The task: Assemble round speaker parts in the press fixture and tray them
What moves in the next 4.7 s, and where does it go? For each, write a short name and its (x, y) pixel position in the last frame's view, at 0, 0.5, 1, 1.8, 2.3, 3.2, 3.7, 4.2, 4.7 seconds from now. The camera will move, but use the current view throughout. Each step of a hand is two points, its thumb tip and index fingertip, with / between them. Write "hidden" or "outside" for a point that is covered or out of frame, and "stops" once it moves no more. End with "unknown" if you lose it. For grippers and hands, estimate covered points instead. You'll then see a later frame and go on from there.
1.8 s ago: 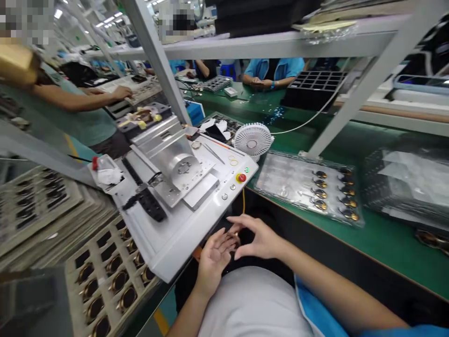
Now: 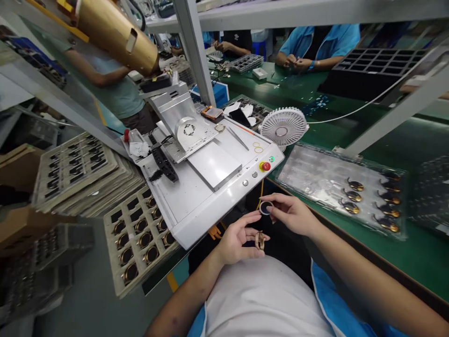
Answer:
rose-gold metal ring case: (260, 241) (243, 247) (231, 234) (251, 245) (250, 248) (234, 233) (237, 234) (238, 234) (228, 227)
black round disc with flex cable: (266, 208) (240, 222) (224, 217) (236, 209) (239, 212) (229, 230) (243, 226) (243, 225) (226, 228)
left hand: (264, 261)/(260, 218) (242, 263)/(242, 219) (231, 246)/(232, 210) (259, 259)/(248, 214) (259, 267)/(248, 225) (239, 249)/(230, 222) (240, 248)/(229, 223) (243, 248)/(231, 226) (233, 239)/(225, 217)
right hand: (266, 207)/(259, 201) (248, 217)/(240, 214) (239, 183)/(243, 185) (238, 212)/(235, 204) (239, 216)/(243, 214) (232, 235)/(243, 224) (235, 235)/(242, 221) (230, 235)/(245, 233) (235, 167)/(246, 171)

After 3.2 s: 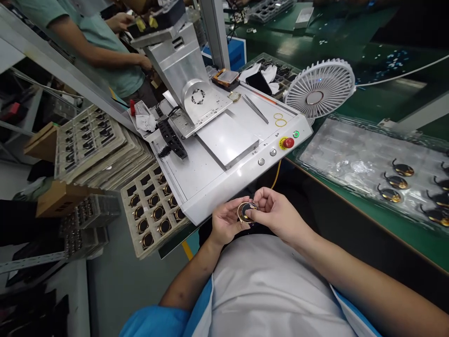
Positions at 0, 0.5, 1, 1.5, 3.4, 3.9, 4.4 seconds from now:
rose-gold metal ring case: (246, 213) (249, 214) (250, 214) (240, 206) hidden (136, 209) hidden
black round disc with flex cable: (246, 213) (249, 214) (250, 214) (240, 206) hidden (136, 209) hidden
left hand: (250, 228)/(241, 201) (251, 228)/(240, 202) (255, 228)/(243, 205) (245, 219)/(237, 196) (245, 222)/(246, 216) (140, 208)/(142, 208) (124, 191)/(125, 203)
right hand: (244, 215)/(256, 204) (247, 215)/(256, 201) (241, 215)/(258, 214) (251, 141)/(263, 146) unknown

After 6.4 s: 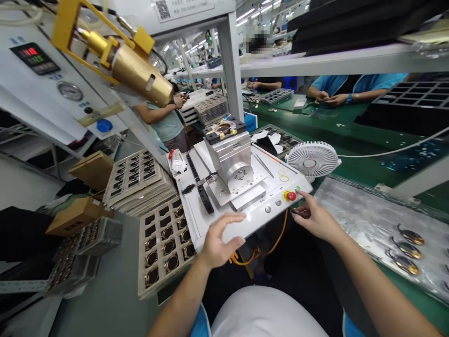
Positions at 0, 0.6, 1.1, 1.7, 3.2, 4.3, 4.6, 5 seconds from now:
rose-gold metal ring case: (302, 213) (270, 253) (271, 256) (281, 278) (271, 275) (253, 257) stops
black round disc with flex cable: (412, 237) (412, 237) (408, 228) (290, 243) (262, 230) (252, 255) (254, 256) (256, 255)
left hand: (244, 240)/(245, 220) (272, 259)/(268, 241) (274, 264)/(270, 247) (283, 299)/(282, 251) (281, 297)/(265, 242) (258, 276)/(248, 245) stops
right hand: (293, 215)/(295, 195) (299, 244)/(300, 227) (411, 237)/(410, 236) (293, 241)/(285, 228) (259, 235)/(258, 230) (249, 258)/(263, 255) (251, 260)/(263, 253) (253, 259)/(263, 250)

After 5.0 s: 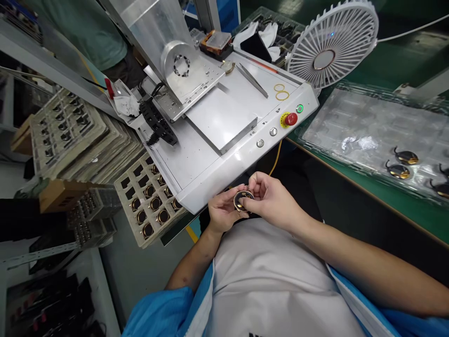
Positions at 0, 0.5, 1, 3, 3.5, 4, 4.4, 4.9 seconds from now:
rose-gold metal ring case: (243, 200) (243, 200) (236, 194) hidden (152, 176) hidden hidden hidden
rose-gold metal ring case: hidden hidden hidden hidden hidden (124, 172) outside outside
black round disc with flex cable: (243, 200) (243, 200) (236, 194) hidden (152, 176) hidden hidden hidden
left hand: (249, 216)/(234, 191) (250, 215)/(235, 191) (245, 208)/(232, 183) (207, 194)/(204, 193) (161, 176)/(164, 174) (138, 174)/(140, 182) (53, 42)/(68, 69) unknown
right hand: (241, 203)/(252, 191) (234, 202)/(253, 201) (244, 113)/(262, 117) unknown

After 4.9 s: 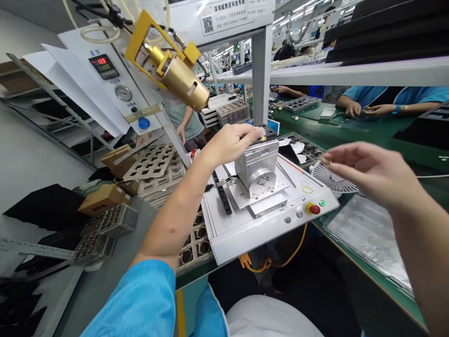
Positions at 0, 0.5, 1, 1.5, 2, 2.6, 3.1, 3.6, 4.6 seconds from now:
rose-gold metal ring case: (326, 159) (321, 226) (328, 227) (284, 264) (281, 268) (297, 287) (273, 273) (269, 270) (283, 283)
black round disc with flex cable: outside outside outside outside outside (332, 255) (281, 244) (275, 234) (287, 243)
left hand: (269, 131)/(257, 144) (249, 185)/(253, 168) (273, 266)/(276, 261) (284, 274)/(281, 253) (283, 275)/(281, 257) (299, 308)/(298, 265) (271, 281)/(277, 250) (275, 288)/(267, 238) (289, 308)/(290, 266)
right hand: (322, 169)/(324, 159) (311, 226)/(320, 202) (315, 231)/(319, 207) (285, 283)/(288, 249) outside (338, 257)/(330, 237) (285, 251)/(280, 256) (283, 196)/(292, 195) (281, 249)/(281, 248)

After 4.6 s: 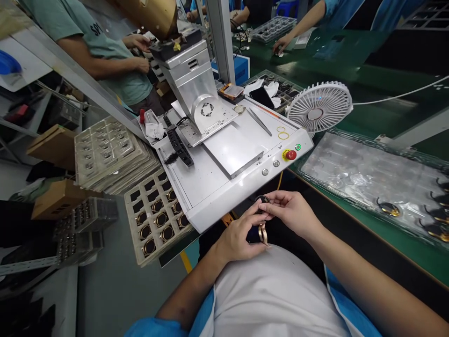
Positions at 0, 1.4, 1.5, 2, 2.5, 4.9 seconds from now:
rose-gold metal ring case: (263, 234) (252, 225) (250, 224) (245, 219) (245, 216) hidden
black round disc with flex cable: (264, 200) (257, 223) (255, 222) (248, 219) (244, 219) hidden
left hand: (270, 251)/(268, 217) (255, 240)/(244, 213) (255, 240)/(244, 213) (250, 232)/(240, 210) (256, 230)/(239, 201) (151, 199)/(152, 207)
right hand: (258, 206)/(259, 204) (247, 228)/(260, 214) (244, 228)/(257, 218) (239, 220)/(253, 216) (253, 158)/(267, 166) unknown

